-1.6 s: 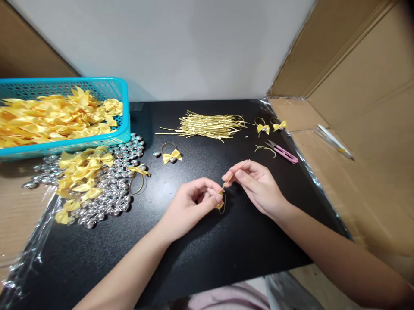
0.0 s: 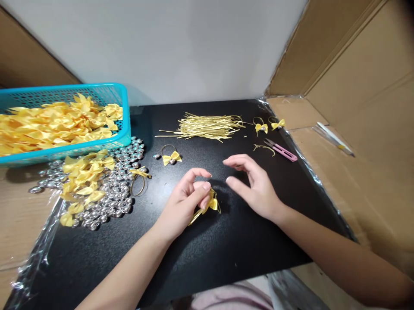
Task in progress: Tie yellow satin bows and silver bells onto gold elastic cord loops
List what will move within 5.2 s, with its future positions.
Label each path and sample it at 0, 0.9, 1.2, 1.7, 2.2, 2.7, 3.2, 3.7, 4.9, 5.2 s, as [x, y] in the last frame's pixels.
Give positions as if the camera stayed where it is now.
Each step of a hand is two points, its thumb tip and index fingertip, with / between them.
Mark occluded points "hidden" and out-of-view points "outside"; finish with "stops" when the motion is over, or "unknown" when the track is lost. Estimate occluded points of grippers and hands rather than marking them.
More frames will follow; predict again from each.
yellow satin bow with bell and gold cord loop: [212, 203] [208, 200] [204, 199] [195, 197] [209, 212] [198, 231] [192, 191] [191, 197] [188, 212] [188, 211]
left hand: [214, 182]/[210, 179] [214, 183]/[208, 182] [208, 185]/[202, 183] [197, 191]/[198, 189] [224, 219]/[222, 188] [213, 231]/[206, 224] [208, 189]/[197, 191] [206, 190]/[196, 194] [206, 191]/[198, 201] [206, 189]/[196, 200]
right hand: [225, 180]/[223, 169] [238, 174]/[232, 177] [235, 176]/[234, 182] [234, 175]/[229, 181] [217, 197]/[220, 203] [244, 242]/[241, 223] [209, 199]/[205, 197] [214, 213]/[207, 198] [202, 205]/[212, 201] [208, 198]/[211, 204]

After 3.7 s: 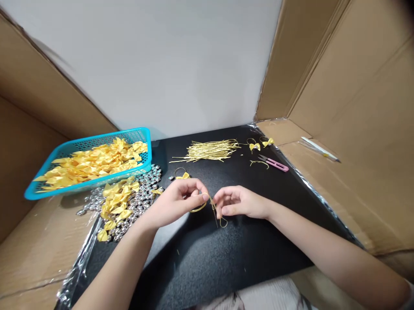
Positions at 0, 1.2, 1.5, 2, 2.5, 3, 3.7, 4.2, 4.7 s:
yellow satin bow with bell and gold cord loop: [201, 204] [199, 218] [199, 218] [198, 220] [188, 215] [199, 233] [210, 222] [209, 213] [218, 229]
left hand: [212, 197]/[205, 202] [213, 199]/[207, 209] [212, 197]/[205, 208] [211, 197]/[201, 209] [197, 193]/[185, 204] [209, 211]/[201, 221] [215, 202]/[215, 211] [216, 199]/[215, 206] [225, 209]/[231, 205]
right hand: [219, 215]/[214, 206] [210, 214]/[218, 209] [215, 207]/[218, 213] [210, 217]/[209, 206] [216, 208]/[216, 200] [227, 185]/[228, 184] [215, 216]/[216, 211] [230, 204]/[232, 207] [229, 199]/[232, 203]

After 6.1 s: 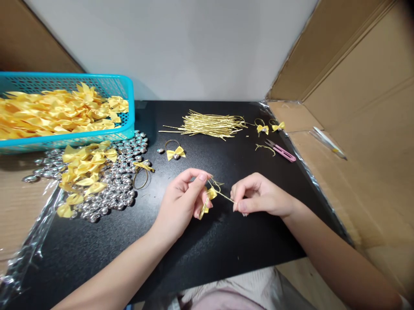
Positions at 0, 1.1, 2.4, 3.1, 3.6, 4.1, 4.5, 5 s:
yellow satin bow with bell and gold cord loop: [208, 201] [243, 217] [225, 201] [223, 186] [227, 175] [230, 179] [230, 195] [226, 194]
left hand: [211, 174]/[211, 181] [203, 174]/[200, 180] [220, 178]/[214, 187] [212, 175]/[209, 185] [199, 168]/[196, 175] [197, 168]/[193, 181] [226, 195]/[230, 184] [225, 195]/[226, 195]
right hand: [234, 211]/[236, 213] [242, 203]/[245, 206] [243, 179]/[242, 184] [250, 170]/[251, 176] [252, 167]/[252, 173] [248, 171]/[249, 178] [246, 181]/[248, 188] [243, 187]/[243, 195]

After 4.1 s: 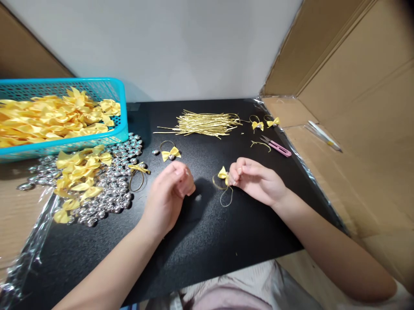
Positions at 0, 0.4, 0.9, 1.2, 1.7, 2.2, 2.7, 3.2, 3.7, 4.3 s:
yellow satin bow with bell and gold cord loop: [224, 177] [224, 193] [221, 193] [219, 198] [215, 192] [213, 196] [218, 203] [219, 203] [222, 203] [232, 196]
left hand: [190, 168]/[187, 181] [221, 194]/[225, 183] [221, 193]/[222, 193] [218, 191]/[219, 196] [210, 185]/[211, 195] [212, 185]/[211, 195] [208, 186]/[208, 193] [210, 187]/[208, 193] [214, 187]/[211, 197] [221, 203]/[225, 186]
right hand: [241, 169]/[243, 176] [239, 178]/[242, 185] [236, 185]/[237, 192] [235, 183]/[234, 190] [235, 177]/[236, 182] [226, 172]/[231, 188] [216, 199]/[230, 190] [220, 199]/[218, 193] [219, 194]/[226, 195] [231, 184]/[234, 184]

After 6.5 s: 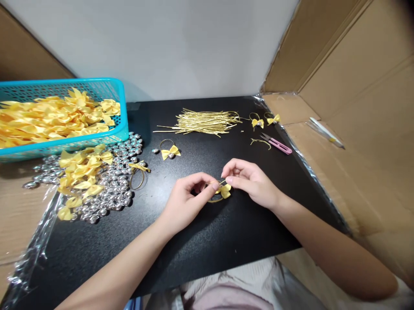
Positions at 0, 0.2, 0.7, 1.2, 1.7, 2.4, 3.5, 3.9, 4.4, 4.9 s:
left hand: [220, 185]/[219, 191] [218, 182]/[215, 190] [210, 176]/[209, 185] [217, 181]/[215, 183] [217, 185]/[217, 189] [216, 189]/[219, 187] [216, 193]/[218, 196] [216, 189]/[219, 192] [213, 188]/[214, 193] [214, 189]/[213, 195]
right hand: [223, 181]/[225, 180] [221, 185]/[224, 182] [218, 186]/[220, 188] [217, 183]/[222, 185] [217, 187]/[220, 190] [218, 190]/[222, 193] [219, 194]/[222, 198] [219, 191]/[222, 195] [220, 184]/[221, 192] [222, 177]/[225, 182]

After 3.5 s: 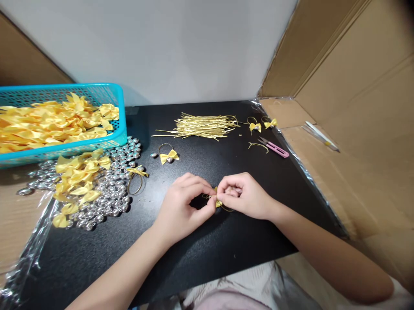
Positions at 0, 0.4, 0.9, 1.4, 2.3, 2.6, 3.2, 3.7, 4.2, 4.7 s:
yellow satin bow with bell and gold cord loop: [219, 201] [218, 201] [217, 194] [221, 189] [216, 200] [220, 190] [220, 187] [225, 184] [221, 182] [216, 181]
left hand: [215, 197]/[217, 201] [215, 194]/[217, 197] [212, 192]/[213, 198] [212, 194]/[211, 200] [213, 191]/[211, 201] [203, 184]/[199, 203] [193, 169]/[184, 187] [182, 164]/[174, 184] [172, 178]/[162, 183] [166, 178]/[157, 181]
right hand: [218, 199]/[221, 202] [218, 196]/[221, 199] [219, 189]/[220, 196] [221, 182]/[223, 186] [215, 193]/[219, 197] [218, 189]/[222, 193] [221, 183]/[225, 187] [223, 177]/[228, 181] [230, 174]/[232, 174] [230, 175]/[234, 174]

